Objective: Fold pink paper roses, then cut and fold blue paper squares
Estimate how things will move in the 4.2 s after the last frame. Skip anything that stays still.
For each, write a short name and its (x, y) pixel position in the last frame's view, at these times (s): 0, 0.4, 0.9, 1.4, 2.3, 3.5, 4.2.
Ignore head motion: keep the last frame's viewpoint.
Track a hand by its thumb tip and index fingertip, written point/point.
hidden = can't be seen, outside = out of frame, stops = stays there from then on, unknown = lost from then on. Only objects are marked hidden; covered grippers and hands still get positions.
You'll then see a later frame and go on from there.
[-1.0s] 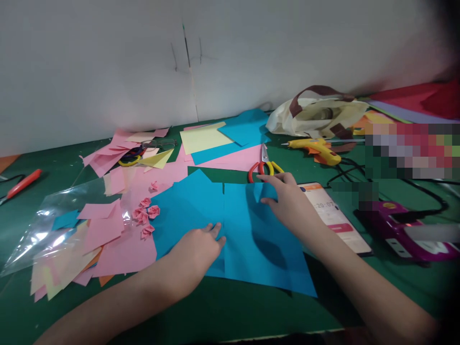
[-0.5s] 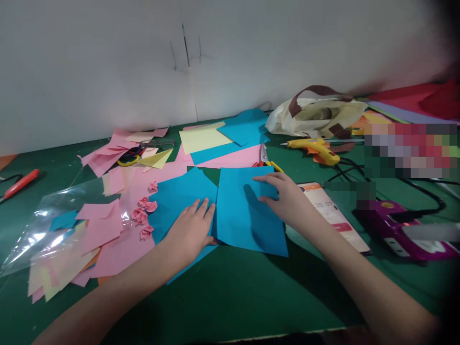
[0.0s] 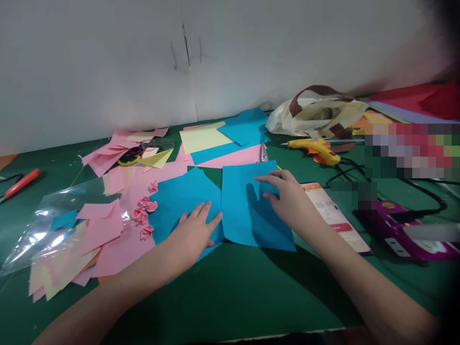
blue paper half-sheet: (254, 205) (264, 196) (246, 186) (214, 214) stops
blue paper half-sheet: (188, 211) (192, 213) (168, 221) stops
large blue paper sheet: (219, 150) (219, 150) (219, 150) (219, 150) (219, 150) (219, 150) (228, 144)
left hand: (210, 243)/(221, 216) (207, 272)/(231, 234) (205, 259)/(210, 253) (202, 157)/(202, 144) (205, 158)/(206, 153) (196, 166)/(216, 148) (204, 161)/(212, 146)
right hand: (270, 192)/(257, 181) (281, 184)/(266, 175) (269, 175)/(256, 170) (233, 202)/(222, 198) (230, 207)/(215, 201) stops

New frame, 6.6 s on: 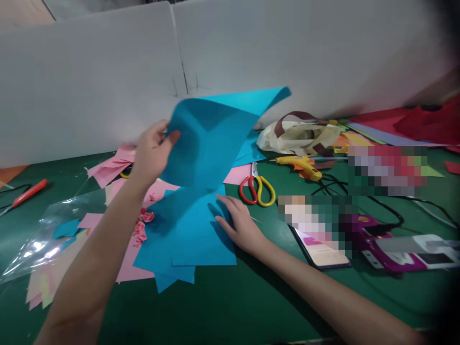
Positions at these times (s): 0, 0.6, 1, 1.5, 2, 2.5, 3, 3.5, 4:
large blue paper sheet: (212, 139) (197, 214) (202, 223) (200, 208) (194, 217) (198, 225) (208, 202) (209, 200) (209, 198)
left hand: (182, 135)/(187, 132) (168, 208)/(166, 189) (148, 196)/(163, 193) (178, 209)/(182, 200) (192, 224)/(188, 209) (194, 227)/(194, 217) (191, 227)/(190, 213) (201, 235)/(198, 217) (198, 233)/(197, 221)
right hand: (219, 217)/(216, 198) (230, 202)/(248, 173) (236, 198)/(235, 200) (223, 233)/(204, 213) (209, 241)/(212, 199) (218, 228)/(223, 194) (217, 218)/(226, 192) (217, 219)/(227, 194) (216, 223)/(228, 194)

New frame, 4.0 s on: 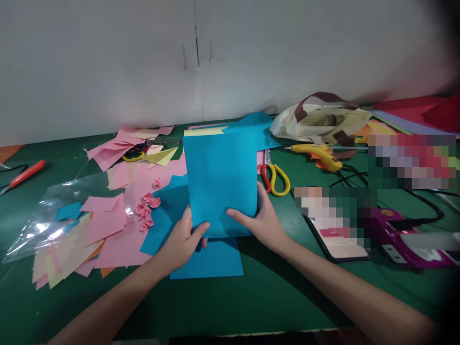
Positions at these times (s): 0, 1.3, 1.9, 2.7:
left hand: (210, 220)/(207, 207) (209, 216)/(205, 226) (205, 217)/(197, 235) (199, 215)/(190, 227)
right hand: (231, 210)/(242, 180) (236, 201)/(237, 186) (238, 199)/(238, 184) (259, 182)/(257, 191)

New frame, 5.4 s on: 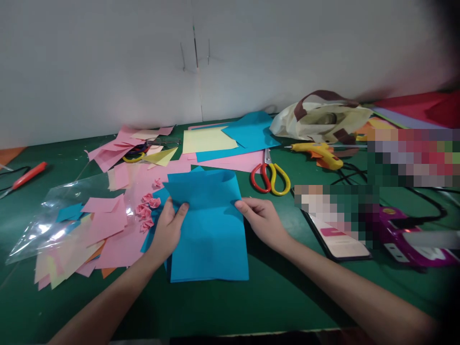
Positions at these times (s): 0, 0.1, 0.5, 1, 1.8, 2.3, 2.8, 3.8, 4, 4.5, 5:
large blue paper sheet: (208, 225) (210, 227) (216, 236) (222, 242) (230, 259) (233, 261) stops
right hand: (236, 202)/(252, 218) (239, 200)/(255, 216) (248, 194)/(256, 212) (257, 188)/(244, 185) (234, 201)/(232, 197) (237, 209)/(231, 195) (241, 210)/(236, 198) (268, 265)/(255, 244) (281, 290)/(265, 264) outside/(300, 334) (262, 259)/(251, 234)

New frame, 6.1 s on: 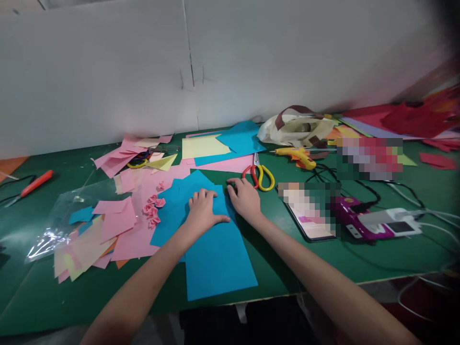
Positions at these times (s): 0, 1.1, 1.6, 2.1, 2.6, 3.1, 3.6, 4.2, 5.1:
large blue paper sheet: (217, 244) (213, 247) (224, 238) (223, 240) (219, 241) (215, 242) (216, 242) (216, 241) (216, 236)
left hand: (229, 217)/(216, 197) (215, 191)/(223, 181) (211, 204)/(213, 195) (212, 212)/(215, 198) (209, 213)/(216, 198) (207, 210)/(216, 197) (206, 212)/(217, 199) (212, 237)/(219, 202) (212, 246)/(221, 200)
right hand: (232, 186)/(229, 183) (232, 189)/(231, 196) (230, 194)/(225, 190) (231, 194)/(222, 193) (229, 200)/(220, 194) (229, 203)/(218, 196) (229, 202)/(219, 196) (230, 202)/(220, 196) (231, 199)/(222, 192)

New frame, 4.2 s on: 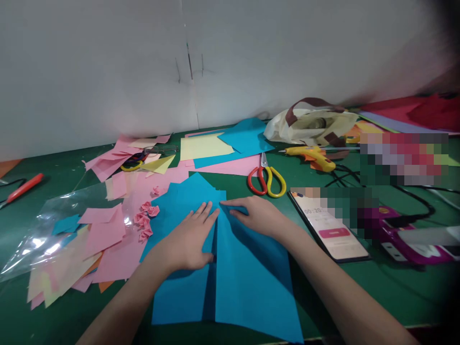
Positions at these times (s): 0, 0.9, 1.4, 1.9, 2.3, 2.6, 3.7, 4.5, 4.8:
large blue paper sheet: (217, 261) (218, 254) (220, 254) (216, 232) (219, 232) (219, 233) (219, 222) (226, 221) (227, 220)
left hand: (212, 257)/(220, 211) (212, 268)/(223, 210) (215, 269)/(225, 213) (213, 249)/(217, 201) unknown
right hand: (233, 211)/(222, 204) (235, 208)/(225, 199) (237, 207)/(226, 199) (247, 191)/(255, 172) (253, 194)/(263, 170) (254, 194)/(263, 171) (259, 192)/(265, 169) (266, 190)/(273, 168) (265, 188)/(276, 168)

